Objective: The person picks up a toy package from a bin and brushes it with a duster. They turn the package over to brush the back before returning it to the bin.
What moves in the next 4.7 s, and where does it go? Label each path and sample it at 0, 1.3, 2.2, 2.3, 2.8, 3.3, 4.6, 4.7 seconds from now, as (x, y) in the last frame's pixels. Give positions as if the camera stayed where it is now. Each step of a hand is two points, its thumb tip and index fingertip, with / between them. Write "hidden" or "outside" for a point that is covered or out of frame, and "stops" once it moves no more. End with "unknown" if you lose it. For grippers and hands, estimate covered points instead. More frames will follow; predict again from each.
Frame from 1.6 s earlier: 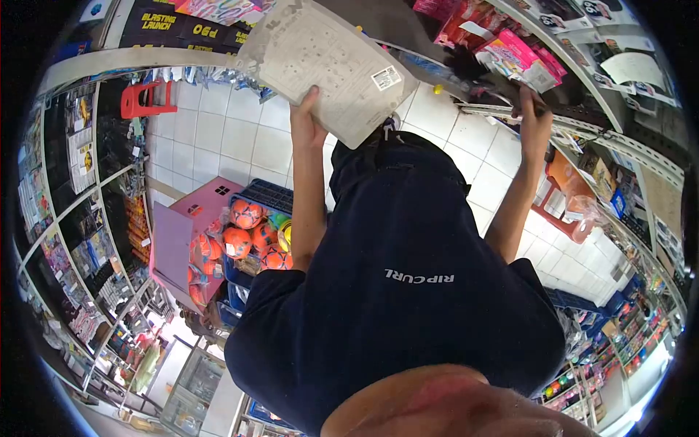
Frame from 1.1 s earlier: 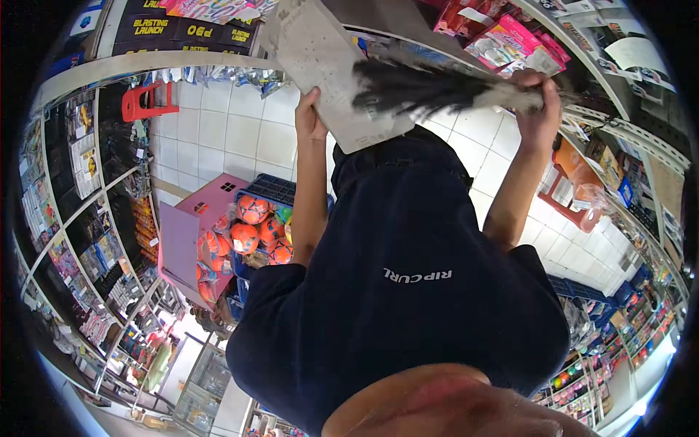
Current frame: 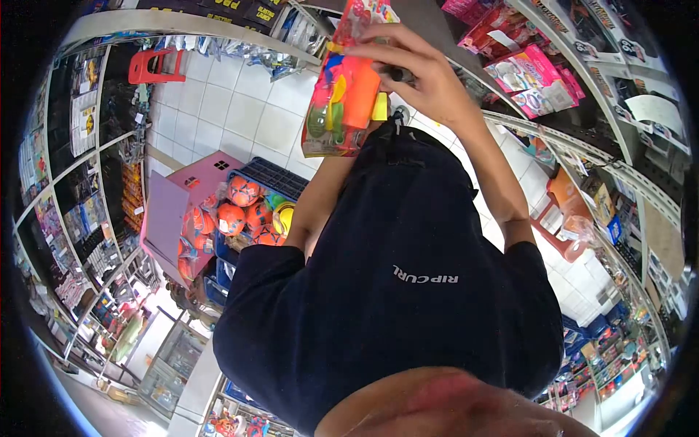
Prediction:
black feather duster: (395, 74) (447, 72) (490, 78) (495, 77) (498, 81) (507, 61) (463, 63) (436, 98)
pink toy package with orange tube: (347, 82) (373, 97) (396, 104) (397, 105) (396, 109) (381, 76) (352, 76) (357, 67)
left hand: (359, 69)/(376, 52) (395, 81)/(393, 60) (394, 90)/(409, 77) (392, 90)/(408, 79) (383, 89)/(407, 84) (384, 76)/(412, 82) (359, 71)/(380, 67) (361, 70)/(387, 67)
right hand: (384, 74)/(359, 54) (392, 82)/(377, 64) (406, 78)/(400, 63) (412, 83)/(404, 68) (423, 96)/(409, 83) (593, 96)/(564, 78) (525, 78)/(503, 74) (519, 77)/(499, 75)

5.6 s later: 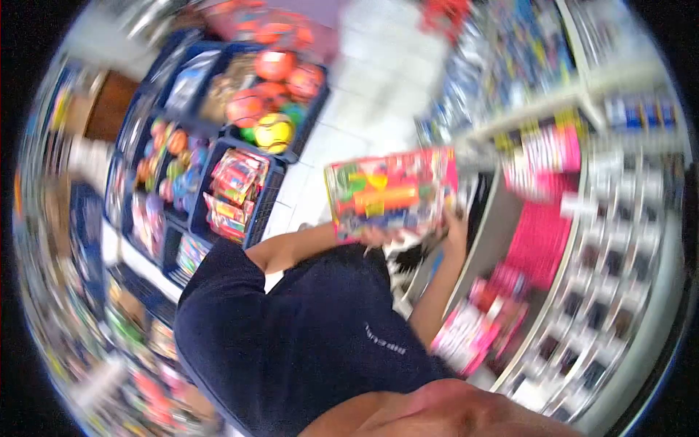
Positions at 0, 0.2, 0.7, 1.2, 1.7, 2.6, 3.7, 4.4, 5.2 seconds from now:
black feather duster: (421, 251) (348, 242) (244, 212) (362, 183) hidden hidden (295, 223) (372, 333) (428, 329)
pink toy package with orange tube: (391, 194) (316, 185) (231, 235) (254, 251) (241, 209) (226, 230) (226, 230) hidden hidden
green and pink toy package with red tube: hidden hidden (216, 193) (216, 193) (219, 191) (225, 188) (205, 221) (408, 272) (464, 186)
left hand: (390, 198)/(414, 220) (253, 193)/(283, 185) (213, 267)/(216, 261) (248, 258)/(252, 259) (234, 217)/(232, 217) (238, 197)/(235, 202) (201, 235)/(205, 221) (358, 202)/(385, 222) (458, 178)/(466, 173)
right hand: (446, 208)/(451, 198) (360, 181)/(362, 173) (205, 201)/(206, 197) (335, 173)/(338, 178) (381, 197)/(382, 202) (368, 202)/(374, 207) (278, 179)/(280, 176) (412, 315)/(417, 307) (457, 337)/(458, 327)

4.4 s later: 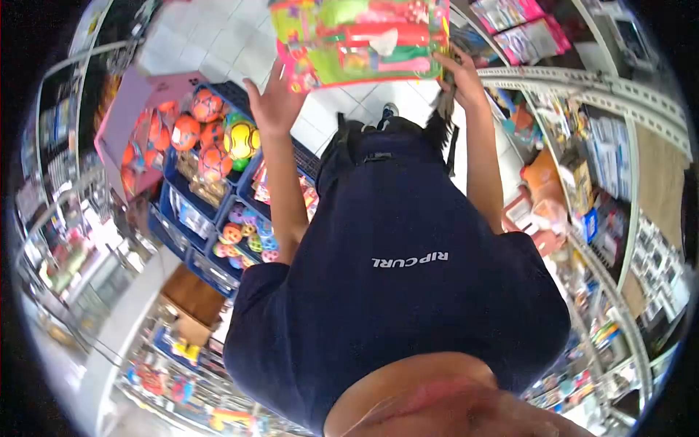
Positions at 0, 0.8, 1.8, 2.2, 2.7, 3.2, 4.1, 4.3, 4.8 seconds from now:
black feather duster: (442, 111) (465, 45) outside outside outside outside outside outside outside
green and pink toy package with red tube: (363, 38) outside outside outside outside outside outside outside outside
left hand: (247, 77)/(292, 50) outside outside outside outside outside outside outside outside
right hand: (437, 55)/(434, 47) (495, 20)/(483, 14) outside outside outside outside outside outside outside

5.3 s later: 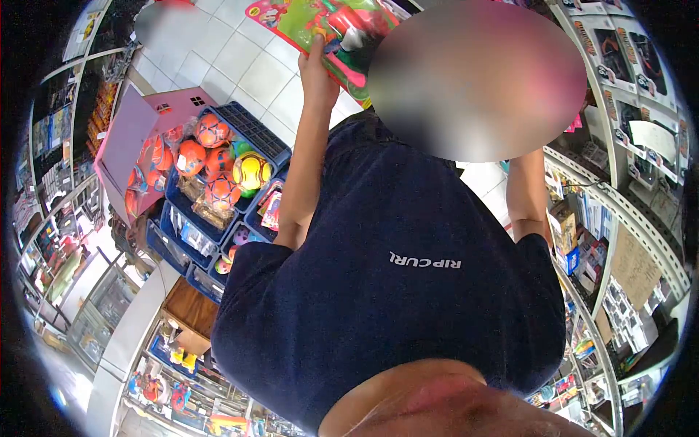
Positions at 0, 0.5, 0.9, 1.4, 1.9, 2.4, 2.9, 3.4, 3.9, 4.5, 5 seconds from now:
black feather duster: (365, 52) (390, 36) (407, 27) (425, 17) (413, 19) (442, 0) (437, 5) (426, 10) (426, 4) (400, 22) (397, 49)
green and pink toy package with red tube: (333, 33) (315, 28) (313, 21) (345, 30) (348, 32) (350, 35) (350, 37) (346, 40) (350, 41) (356, 51) (356, 48)
left hand: (320, 36)/(327, 30) (308, 41)/(308, 31) (305, 38)/(306, 30) (349, 48)/(354, 46) (348, 52)/(351, 48) (344, 52)/(346, 47) (337, 49)/(336, 42) (334, 51)/(332, 45) (339, 56)/(334, 46) (348, 63)/(344, 49) (348, 65)/(345, 53)
right hand: (455, 43)/(448, 36) (513, 44)/(498, 40) (496, 50)/(486, 49) (478, 14)/(464, 12) (463, 3)/(454, 1) (466, 1)/(455, 1) (466, 1)/(461, 1) (471, 6)/(464, 5) (457, 1)/(447, 2) (440, 16)/(429, 21) (458, 20)/(445, 24)

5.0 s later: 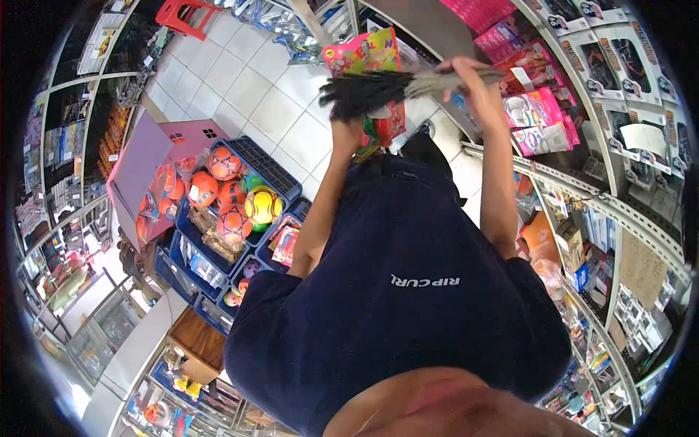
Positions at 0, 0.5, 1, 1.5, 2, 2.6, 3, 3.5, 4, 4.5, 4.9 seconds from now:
black feather duster: (406, 86) (415, 87) (408, 104) (427, 84) (454, 74) (401, 68) (400, 74) (383, 61) (421, 21) (429, 39) (438, 45)
green and pink toy package with red tube: (367, 85) (369, 86) (368, 78) (340, 71) (341, 64) (361, 66) (361, 63) (357, 55) (358, 55) (361, 68) (372, 74)
left hand: (360, 102)/(357, 90) (358, 93)/(363, 88) (344, 76)/(353, 75) (344, 83)/(338, 73) (351, 83)/(342, 72) (372, 92)/(368, 83) (369, 93)/(363, 80) (355, 82)/(352, 73) (362, 82)/(363, 72) (372, 96)/(368, 89) (377, 102)/(368, 85)
right hand: (460, 56)/(448, 60) (444, 66)/(438, 65) (416, 85)/(416, 79) (460, 77)/(454, 74) (470, 71)/(461, 70) (453, 62)/(438, 61) (430, 59)/(420, 61) (410, 35)/(400, 38) (437, 19)/(426, 22) (476, 37)/(464, 38) (473, 42)/(463, 43)

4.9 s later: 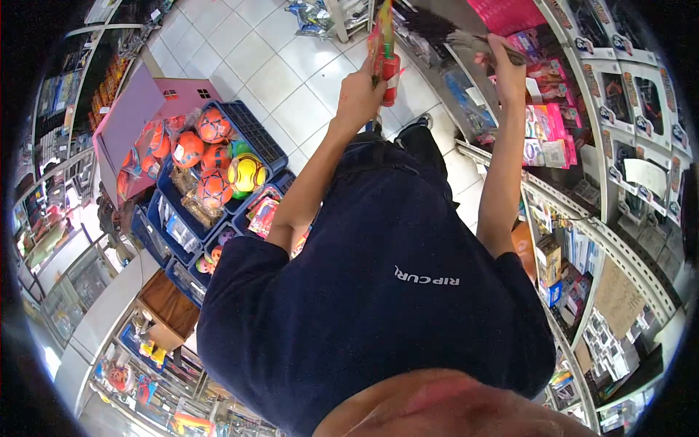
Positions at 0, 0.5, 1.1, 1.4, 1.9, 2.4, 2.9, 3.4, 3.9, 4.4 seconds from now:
black feather duster: (459, 38) (444, 52) (447, 49) (451, 45) (467, 67) (478, 60) (472, 36) (452, 27) (438, 15) (437, 30)
green and pink toy package with red tube: (383, 55) (378, 55) (375, 55) (367, 44) (376, 24) (380, 15) (381, 26) (392, 34) (385, 30) (411, 80)
left hand: (383, 83)/(377, 65) (378, 75)/(377, 68) (375, 79)/(377, 72) (363, 65)/(363, 55) (369, 39)/(373, 30) (380, 35)/(379, 20) (377, 46)/(373, 33) (383, 57)/(381, 48) (375, 50)/(377, 45) (383, 59)/(374, 42)
right hand: (495, 43)/(484, 42) (484, 44)/(475, 43) (479, 45)/(471, 45) (492, 51)/(481, 48) (488, 73)/(481, 72) (505, 75)/(491, 71) (518, 47)/(504, 42) (499, 36)/(487, 32) (467, 17)/(457, 17) (467, 31)/(464, 34)

